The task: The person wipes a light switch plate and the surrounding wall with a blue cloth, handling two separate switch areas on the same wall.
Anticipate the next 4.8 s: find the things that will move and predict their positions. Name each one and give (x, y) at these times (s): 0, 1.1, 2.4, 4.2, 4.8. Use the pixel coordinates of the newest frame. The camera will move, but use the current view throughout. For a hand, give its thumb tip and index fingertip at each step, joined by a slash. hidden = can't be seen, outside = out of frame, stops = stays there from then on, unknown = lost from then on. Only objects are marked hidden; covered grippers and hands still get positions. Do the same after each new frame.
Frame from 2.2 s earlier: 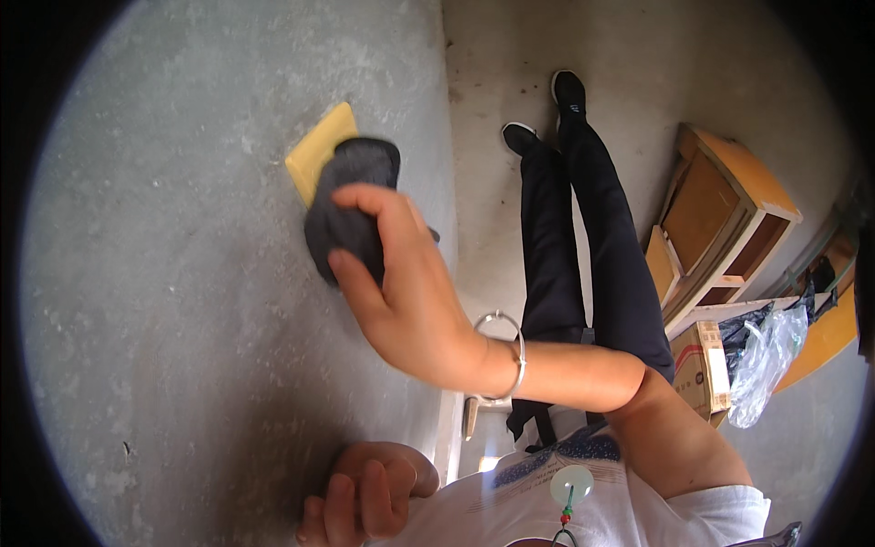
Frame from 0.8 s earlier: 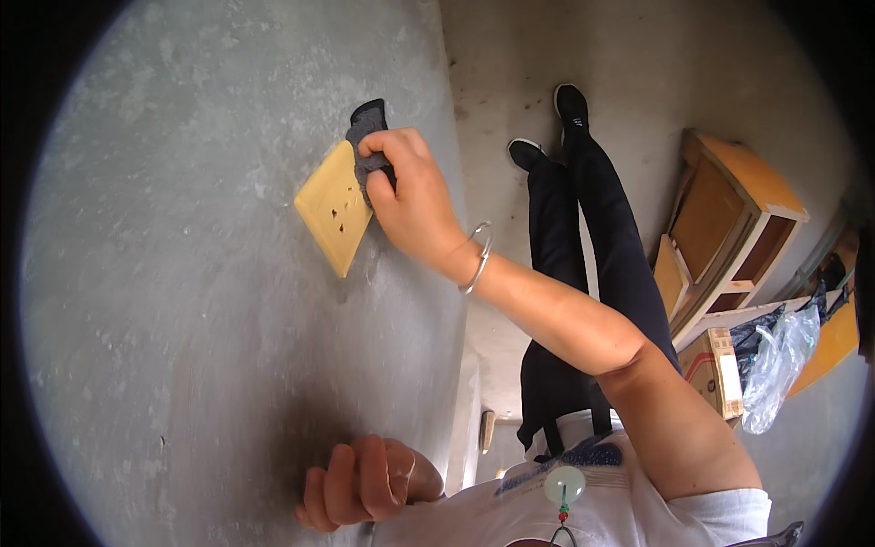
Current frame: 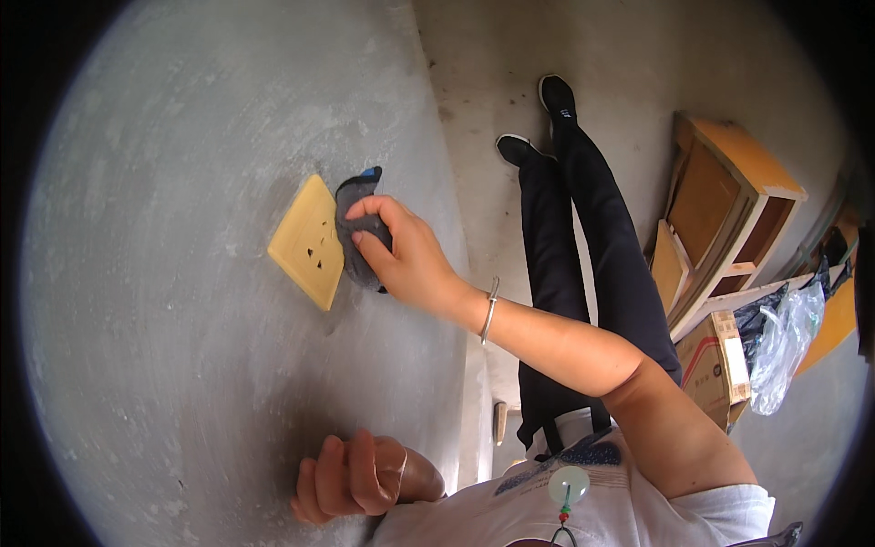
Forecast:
gray and blue cleaning cloth: (360, 226) (363, 217) (761, 265) hidden hidden
left hand: (342, 454)/(353, 434) (343, 431)/(362, 408) unknown
right hand: (360, 232)/(355, 212) (359, 245)/(355, 223) (775, 261)/(774, 254) unknown

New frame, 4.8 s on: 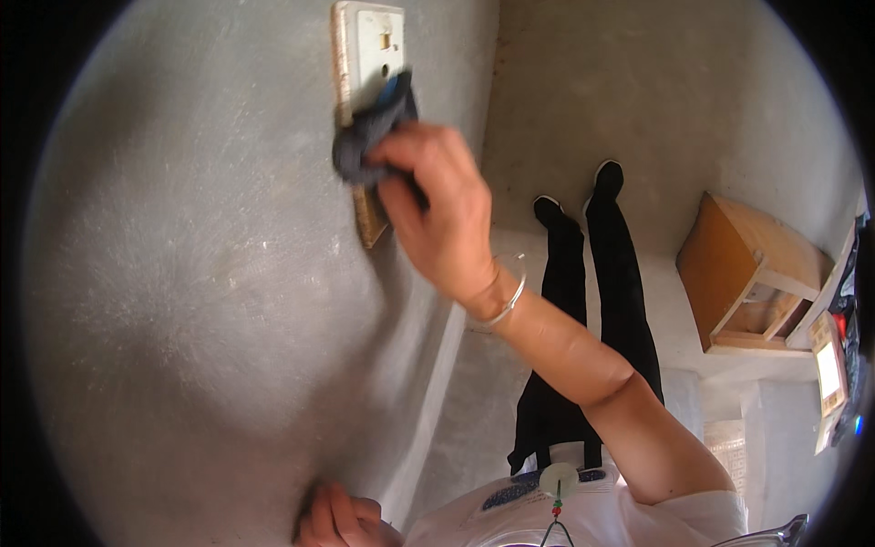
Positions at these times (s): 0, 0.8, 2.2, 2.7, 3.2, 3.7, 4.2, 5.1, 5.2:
gray and blue cleaning cloth: (375, 133) (393, 191) (417, 172) (414, 206) (430, 167) (428, 145) (423, 207) (387, 138) (385, 140)
left hand: (322, 506)/(325, 485) (349, 502)/(354, 486) (358, 504)/(360, 486) (343, 501)/(352, 483) (341, 499)/(353, 481) (336, 498)/(346, 480) (336, 498)/(344, 481) (341, 491)/(352, 471) (342, 493)/(353, 471)
right hand: (388, 185)/(372, 163) (396, 225)/(381, 212) (394, 222)/(391, 215) (423, 240)/(422, 205) (423, 177)/(422, 146) (411, 175)/(405, 142) (418, 217)/(420, 184) (372, 164)/(392, 145) (369, 155)/(392, 138)

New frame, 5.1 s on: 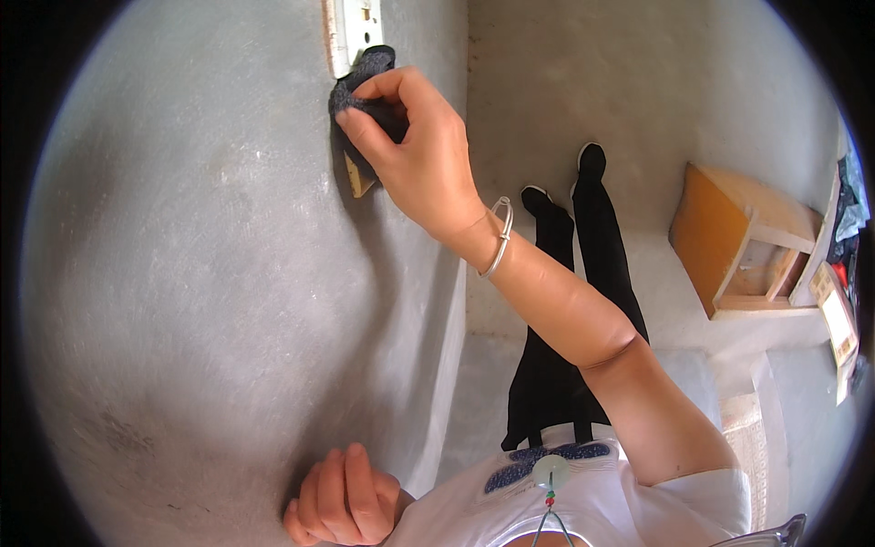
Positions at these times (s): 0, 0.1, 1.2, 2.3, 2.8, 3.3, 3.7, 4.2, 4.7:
gray and blue cleaning cloth: (364, 96) (362, 97) (432, 217) (413, 132) (426, 158) (411, 144) (421, 135) (422, 131) (430, 126)
left hand: (333, 473)/(344, 446) (335, 474)/(345, 447) (347, 430)/(357, 411) (398, 391)/(393, 389) (410, 373)/(401, 364) (387, 374)/(387, 358) (371, 379)/(384, 362) (376, 381)/(391, 365) (378, 372)/(390, 358)
right hand: (351, 121)/(369, 102) (348, 111)/(368, 96) (431, 236)/(425, 219) (420, 171)/(398, 161) (431, 163)/(427, 143) (398, 163)/(405, 145) (396, 175)/(399, 157) (393, 165)/(399, 153) (404, 167)/(407, 157)

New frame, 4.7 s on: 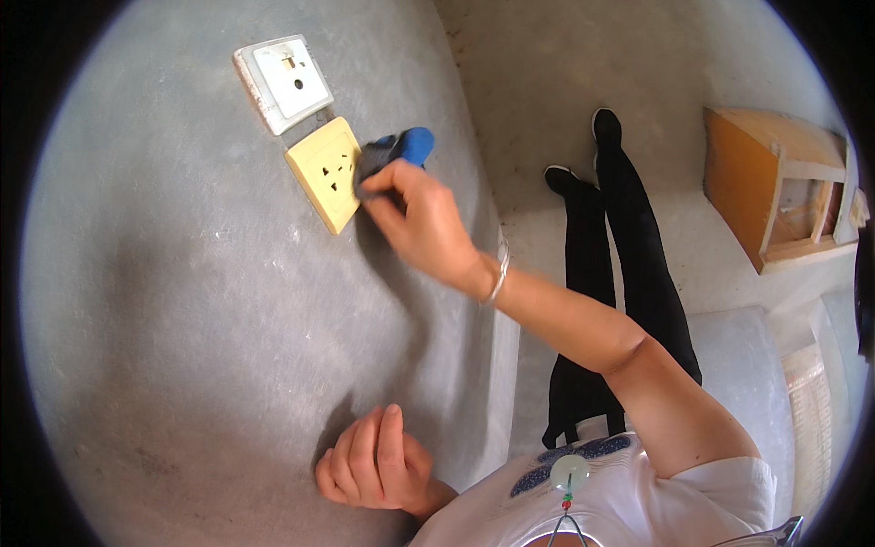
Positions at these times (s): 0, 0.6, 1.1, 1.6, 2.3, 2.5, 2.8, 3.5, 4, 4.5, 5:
gray and blue cleaning cloth: (388, 155) (393, 180) (394, 176) (374, 174) (375, 184) (381, 180) (329, 152) (352, 84) (284, 51) (367, 81) (304, 51)
left hand: (375, 424)/(388, 408) (377, 429)/(388, 413) (374, 427)/(388, 408) (376, 432)/(390, 415) (376, 431)/(388, 416) (377, 431)/(390, 414) (379, 436)/(392, 418) (341, 458)/(360, 443) (314, 354)/(336, 335) (305, 331)/(330, 306) (307, 326)/(326, 307)
right hand: (376, 205)/(374, 194) (359, 191)/(382, 175) (364, 200)/(385, 177) (363, 207)/(361, 190) (361, 239)/(360, 224) (364, 236)/(364, 222) (326, 201)/(324, 185) (344, 157)/(336, 132) (277, 113)/(261, 84) (395, 121)/(378, 109) (283, 132)/(270, 99)

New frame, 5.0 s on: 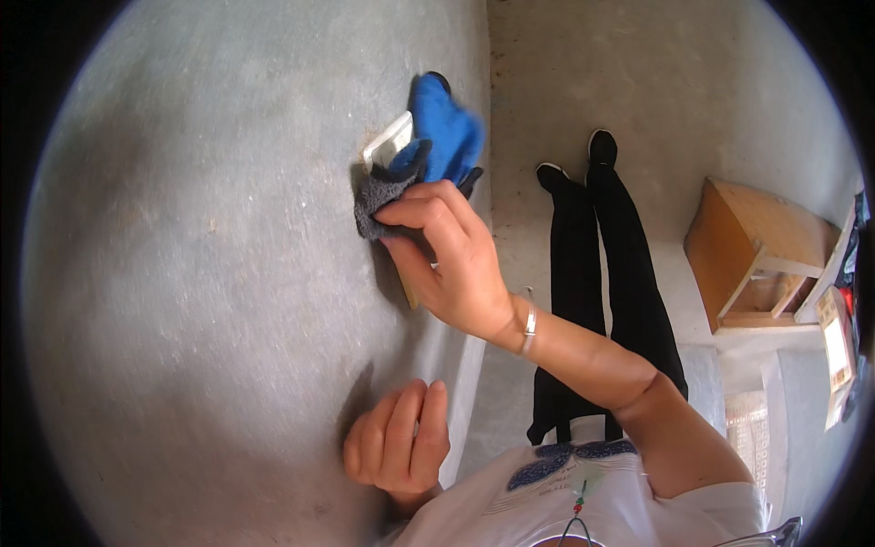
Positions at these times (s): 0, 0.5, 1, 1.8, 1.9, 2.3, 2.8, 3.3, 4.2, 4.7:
gray and blue cleaning cloth: (421, 157) (429, 162) (452, 175) (446, 155) (436, 155) (458, 130) (449, 106) (432, 98) (509, 142) (441, 172)
right hand: (393, 234)/(391, 209) (397, 237)/(390, 224) (450, 240)/(441, 229) (439, 201)/(436, 183) (429, 211)/(424, 193) (448, 153)/(448, 142) (422, 148)/(426, 134) (416, 152)/(413, 134) (537, 94)/(512, 83) (428, 229)/(423, 166)

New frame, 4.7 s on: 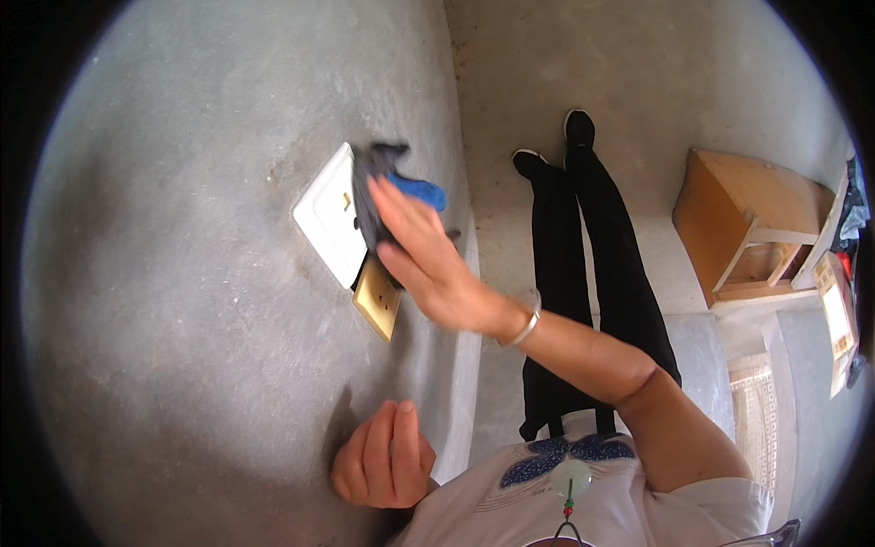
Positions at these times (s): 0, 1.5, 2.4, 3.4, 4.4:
gray and blue cleaning cloth: (390, 194) (350, 170) (382, 202) (392, 114) (326, 151)
right hand: (385, 256)/(369, 191) (329, 294)/(300, 231) (367, 337)/(347, 291) (394, 149)/(382, 128) (332, 186)/(327, 167)

